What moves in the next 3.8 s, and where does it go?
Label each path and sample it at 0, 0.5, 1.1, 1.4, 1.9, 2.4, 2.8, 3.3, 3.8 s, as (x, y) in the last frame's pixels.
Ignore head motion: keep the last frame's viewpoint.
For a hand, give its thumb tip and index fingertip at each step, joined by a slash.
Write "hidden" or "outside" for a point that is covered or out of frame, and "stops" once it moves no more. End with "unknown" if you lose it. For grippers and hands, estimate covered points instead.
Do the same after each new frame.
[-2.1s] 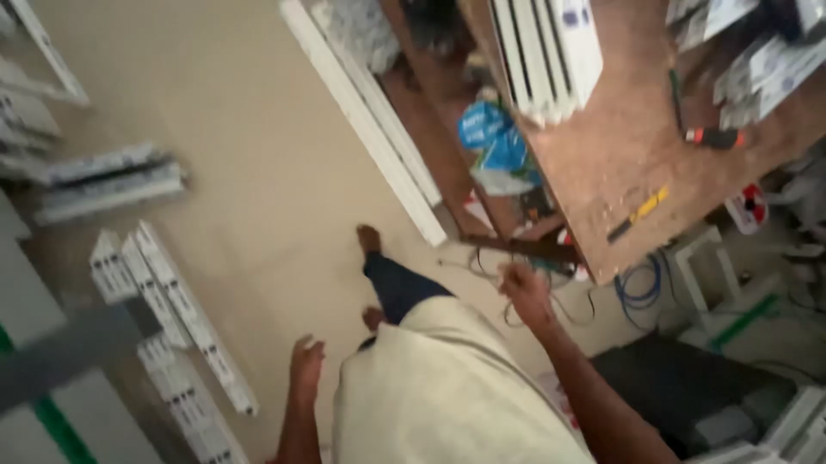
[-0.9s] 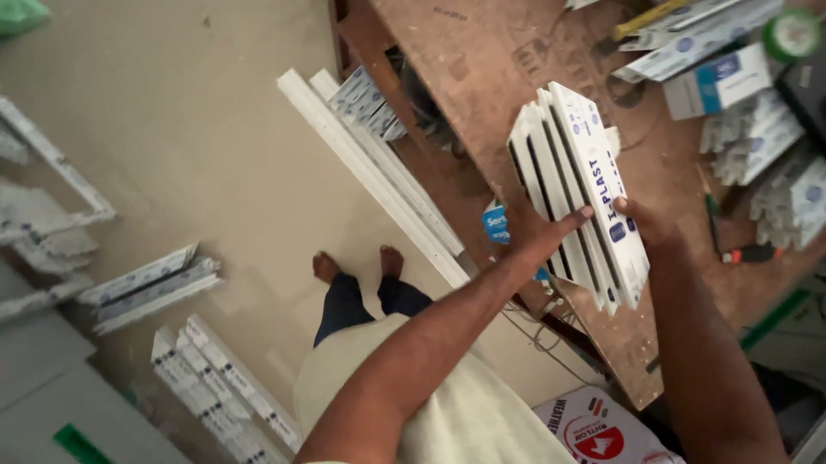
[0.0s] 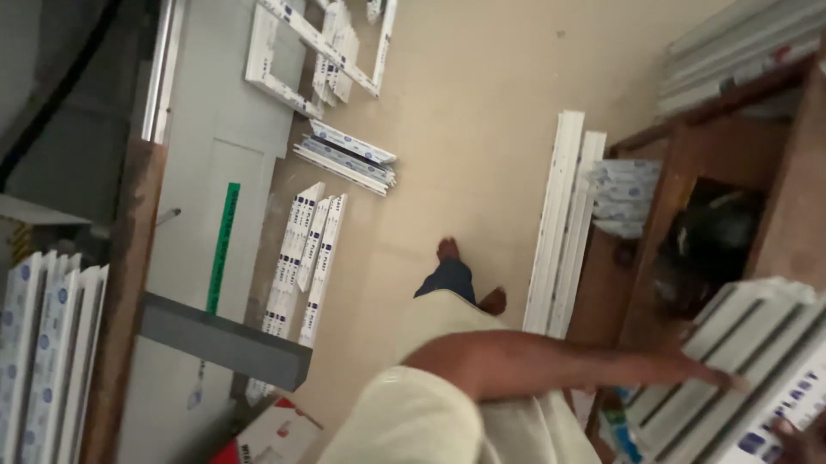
stack of longer white PVC profiles: (736, 380) (670, 195) (432, 156) (402, 185) (376, 210) (383, 228) (393, 221) (394, 196) (394, 196)
stack of short white PVC profiles: (343, 64) (343, 64) (343, 64) (343, 64) (343, 64) (343, 64) (343, 64) (343, 64) (392, 260)
left hand: (735, 380)/(721, 332) (417, 235)/(418, 235) (397, 296)/(400, 297) (395, 300)/(386, 299) (412, 310)/(419, 314) (443, 332)/(447, 333) (442, 316)/(449, 320) (454, 305)/(466, 313) (448, 325)/(459, 332)
right hand: (778, 376)/(720, 342) (720, 238)/(702, 233) (472, 167)/(458, 171) (438, 195)/(435, 199) (408, 213)/(407, 210) (410, 218)/(408, 218) (432, 203)/(429, 203) (414, 266)/(422, 249) (383, 266)/(392, 249)

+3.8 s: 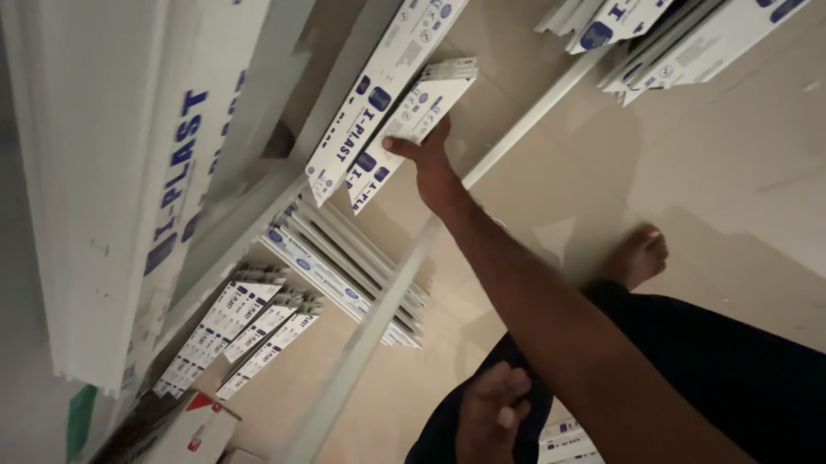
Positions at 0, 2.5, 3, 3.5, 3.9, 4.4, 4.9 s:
stack of short white PVC profiles: (410, 133) hidden outside outside outside outside outside

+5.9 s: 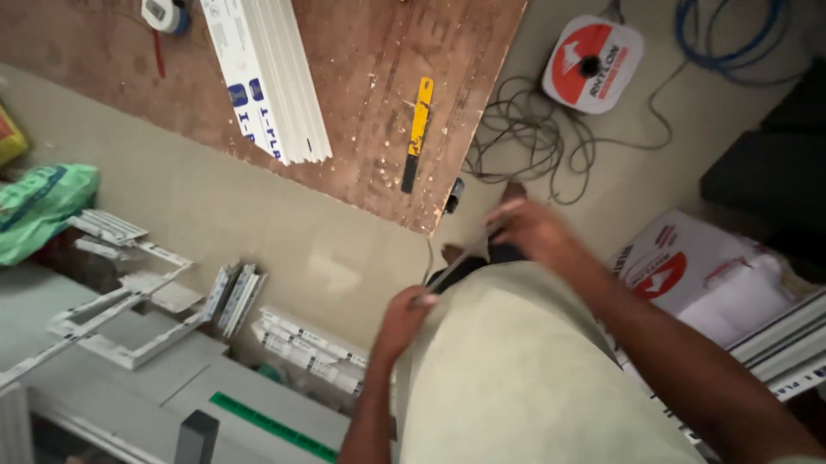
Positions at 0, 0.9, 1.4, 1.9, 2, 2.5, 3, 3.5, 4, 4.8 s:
single short white PVC profile: hidden hidden hidden (291, 11) (296, 18) (233, 137) (213, 170) stops
long gray weather strip: (458, 263) (446, 292) (473, 235) (453, 201) (448, 193) (417, 141) (405, 163) (402, 160) stops
left hand: (429, 297)/(431, 299) (439, 296)/(432, 291) (401, 250)/(385, 235) (322, 66)/(283, 68) (330, 75)/(298, 80) (249, 126)/(266, 125) (237, 163)/(263, 161) (233, 168)/(261, 162) (238, 167)/(265, 160) (232, 173)/(267, 164)
right hand: (522, 206)/(509, 211) (463, 309)/(455, 293) (525, 208)/(511, 200) outside outside (437, 147)/(440, 136) (422, 166)/(424, 159) (418, 167)/(423, 158) stops

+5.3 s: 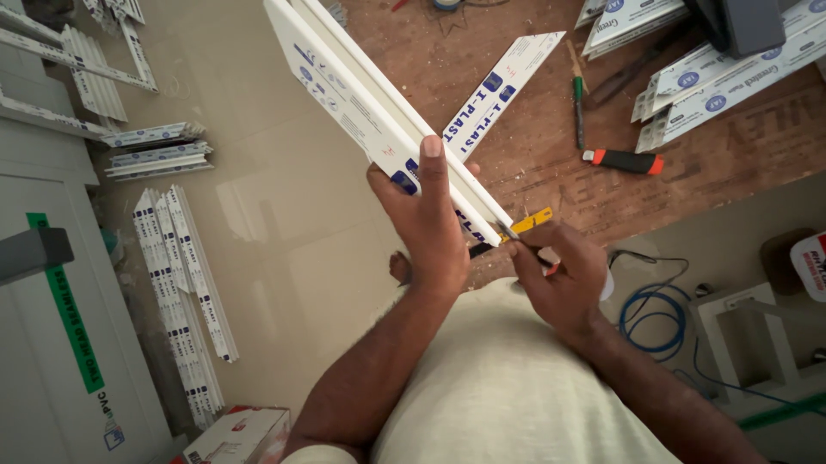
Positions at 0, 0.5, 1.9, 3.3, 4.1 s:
single short white PVC profile: (385, 116) (421, 116) (479, 253) (489, 233) (483, 203)
yellow-handled blade: (523, 226) (523, 226) (523, 226) (511, 240) (562, 265)
long gray weather strip: (508, 232) (516, 241) (452, 377) (463, 326) (448, 286)
left hand: (429, 144)/(405, 139) (456, 151)/(426, 151) (443, 261)/(457, 260) (438, 285)/(434, 253) (446, 253)/(430, 250)
right hand: (515, 246)/(525, 241) (517, 246)/(517, 247) (489, 262)/(473, 239) (535, 245)/(528, 223) (586, 278)/(579, 269)

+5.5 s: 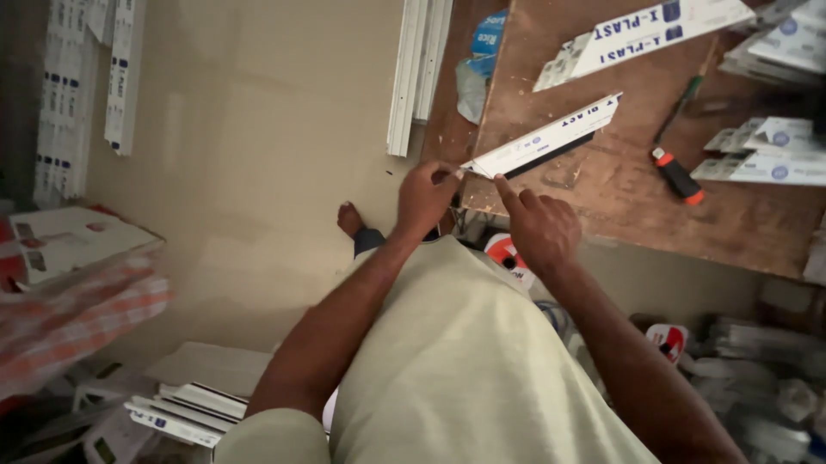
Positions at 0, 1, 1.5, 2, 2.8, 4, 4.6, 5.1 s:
single short white PVC profile: (542, 139) (542, 139) (545, 144) (547, 143) (543, 139) (559, 173) (552, 183) (409, 114)
yellow-handled blade: (490, 178) (480, 170) (497, 165) (483, 165) (467, 164) (625, 189) stops
long gray weather strip: (458, 173) (456, 163) (459, 163) (458, 162) (456, 158) (478, 208) (472, 218) hidden
left hand: (461, 173)/(454, 171) (460, 165)/(456, 166) (459, 165)/(454, 161) (461, 163)/(455, 161) (459, 159)/(455, 160) (477, 199)/(487, 175) (488, 208)/(497, 179) (457, 168)/(464, 146)
right hand: (520, 209)/(498, 180) (522, 200)/(489, 167) (523, 198)/(513, 169) (513, 196)/(494, 168) (498, 196)/(475, 161) (526, 203)/(526, 195) (534, 199)/(546, 168) (515, 186)/(511, 158)

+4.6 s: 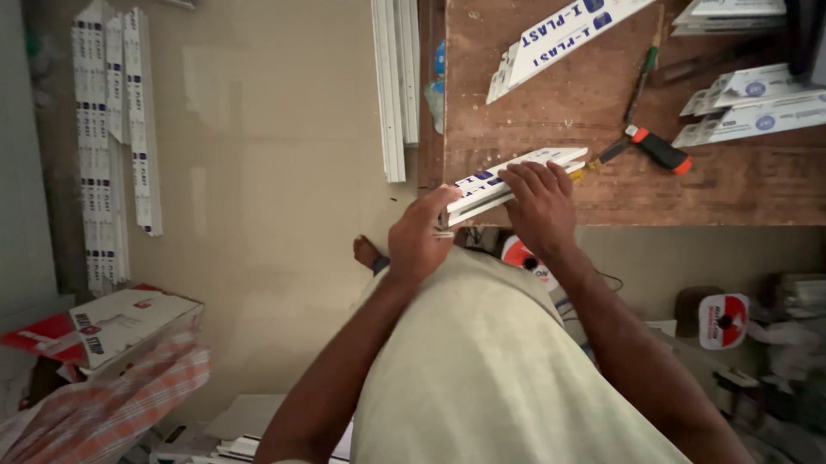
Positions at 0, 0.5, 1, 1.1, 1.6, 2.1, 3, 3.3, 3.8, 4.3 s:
single short white PVC profile: (512, 183) (354, 154) (283, 176) (301, 162) (261, 161) (266, 161) (280, 135) (401, 113) (464, 158) (486, 194)
long gray weather strip: (443, 233) hidden hidden hidden (418, 239) (419, 238) (422, 235) (429, 268) (428, 291) (410, 292)
left hand: (459, 220)/(454, 192) (406, 192)/(416, 169) (333, 183)/(345, 169) (345, 176)/(362, 176) (288, 176)/(296, 168) (297, 180)/(304, 169) (314, 172)/(299, 158) (390, 152)/(390, 146) (441, 179)/(442, 173) (455, 185)/(468, 198)
right hand: (504, 201)/(504, 170) (468, 196)/(460, 170) (419, 241)/(414, 243) (413, 238)/(405, 232) (435, 256)/(438, 251) (429, 253)/(438, 249) (427, 250)/(435, 217) (432, 270)/(424, 243) (495, 172)/(488, 144) (480, 218)/(475, 185)

